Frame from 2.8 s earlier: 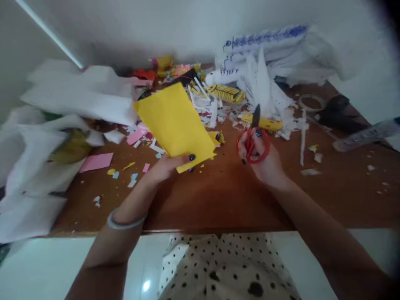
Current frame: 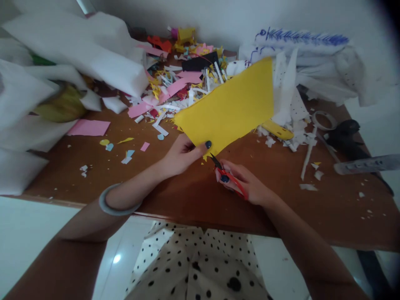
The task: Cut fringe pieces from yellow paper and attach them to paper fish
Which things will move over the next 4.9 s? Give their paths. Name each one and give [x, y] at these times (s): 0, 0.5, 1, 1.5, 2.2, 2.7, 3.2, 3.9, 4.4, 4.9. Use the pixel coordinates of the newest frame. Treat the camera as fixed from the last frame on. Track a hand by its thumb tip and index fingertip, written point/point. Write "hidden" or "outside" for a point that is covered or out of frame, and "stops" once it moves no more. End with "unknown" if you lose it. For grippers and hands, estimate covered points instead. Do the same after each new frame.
yellow paper sheet: [226, 109] [226, 110] [225, 107] [226, 105] [216, 119] [205, 126] [201, 122] [197, 118] [194, 114] [193, 108]
left hand: [213, 144]/[210, 153] [213, 145]/[209, 152] [212, 143]/[214, 148] [211, 141]/[212, 149] [197, 135]/[200, 128] [198, 146]/[197, 128] [200, 146]/[201, 131] [199, 142]/[199, 128] [200, 140]/[197, 126] [204, 135]/[199, 124]
right hand: [217, 178]/[221, 182] [217, 179]/[220, 182] [216, 179]/[221, 180] [215, 178]/[221, 179] [222, 174]/[226, 172] [219, 179]/[226, 181] [215, 180]/[222, 184] [216, 180]/[223, 184] [218, 180]/[224, 183] [219, 176]/[224, 179]

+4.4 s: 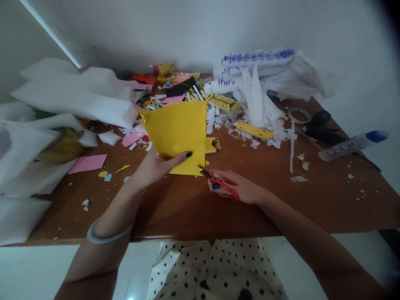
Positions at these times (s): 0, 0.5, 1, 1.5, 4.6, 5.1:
yellow paper sheet: [179, 135] [177, 131] [175, 129] [165, 137] [175, 177] [190, 160]
red-handled scissors: [217, 182] [218, 179] [220, 178] [221, 179] [223, 179] [248, 148]
left hand: [187, 156]/[184, 144] [189, 152]/[185, 142] [191, 151]/[183, 148] [191, 152]/[186, 149] [203, 180]/[197, 166] [196, 187]/[202, 179]
right hand: [209, 190]/[216, 191] [209, 186]/[216, 187] [210, 182]/[217, 185] [215, 176]/[215, 182] [216, 171]/[203, 168] [242, 145]/[236, 150]

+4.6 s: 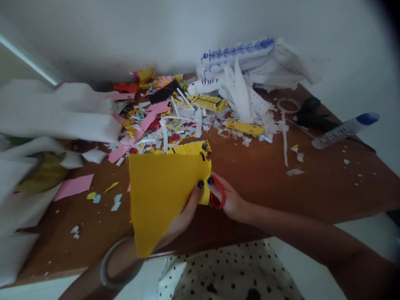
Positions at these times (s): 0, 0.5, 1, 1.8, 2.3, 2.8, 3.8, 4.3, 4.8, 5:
yellow paper sheet: [164, 192] [179, 170] [206, 163] [244, 153] [247, 157] [245, 161] [240, 171] stops
red-handled scissors: [214, 187] [236, 151] [247, 144] [260, 135] [260, 140] [254, 142] [241, 147] [239, 149] [240, 147] [239, 145]
yellow paper fish with black eye and tail: [189, 149] [189, 149] [189, 149] [185, 145] [186, 145] [196, 151] [202, 157] stops
left hand: [195, 190]/[188, 175] [188, 199]/[195, 188] [179, 178]/[182, 179] [167, 160]/[170, 145] [170, 160]/[164, 141] [180, 163]/[178, 147] [190, 169]/[185, 155] stops
right hand: [205, 181]/[193, 178] [229, 150]/[225, 154] unknown

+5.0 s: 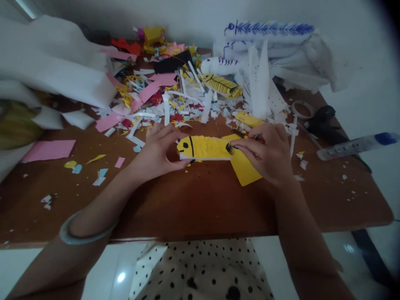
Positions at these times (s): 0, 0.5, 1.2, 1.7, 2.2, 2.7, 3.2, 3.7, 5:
left hand: [189, 157]/[187, 141] [191, 158]/[188, 142] [191, 161]/[191, 144] [190, 159]/[189, 141] [191, 160]/[192, 142] [192, 162]/[194, 143] [193, 160]/[196, 142] [190, 155]/[190, 136] [191, 158]/[191, 140]
right hand: [239, 144]/[235, 143] [235, 149]/[229, 152] [234, 150]/[231, 153] [238, 144]/[233, 143] [233, 148]/[231, 148] [233, 150]/[232, 150] [235, 148]/[237, 148] [240, 146]/[236, 147] [237, 150]/[233, 153]

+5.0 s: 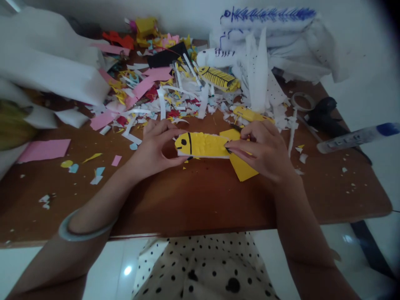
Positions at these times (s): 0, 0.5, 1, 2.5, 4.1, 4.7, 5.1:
yellow paper sheet: [242, 164] [242, 164] [244, 164] [245, 160] [243, 154] [228, 130] [197, 124]
red-handled scissors: [248, 137] [247, 138] [249, 141] [245, 137] [251, 128] [264, 127] [243, 123]
yellow paper fish with black eye and tail: [202, 145] [204, 147] [203, 143] [206, 144] [188, 130] hidden hidden
left hand: [188, 155]/[187, 136] [188, 155]/[189, 137] [187, 154]/[187, 134] [189, 155]/[187, 134] [243, 154]/[241, 145] [209, 130]/[212, 119] [192, 142]/[193, 138]
right hand: [234, 145]/[231, 149] [233, 146]/[232, 150] [233, 145]/[230, 144] [241, 133]/[246, 133] [247, 130]/[250, 127] [245, 125]/[250, 123] [222, 121]/[234, 118]

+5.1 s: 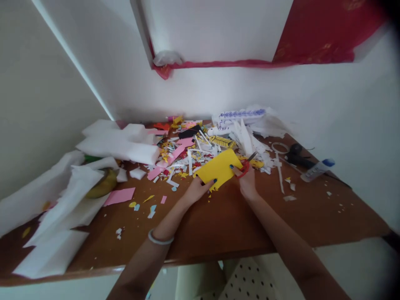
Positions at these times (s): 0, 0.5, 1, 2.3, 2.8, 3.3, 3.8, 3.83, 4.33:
yellow paper sheet: [218, 169] [214, 166] [209, 162] [213, 165] stops
red-handled scissors: [244, 166] [249, 166] [232, 192] [231, 195] stops
right hand: [232, 166]/[239, 163] [239, 167]/[241, 164] [226, 192]/[227, 196] [226, 198]/[228, 201] stops

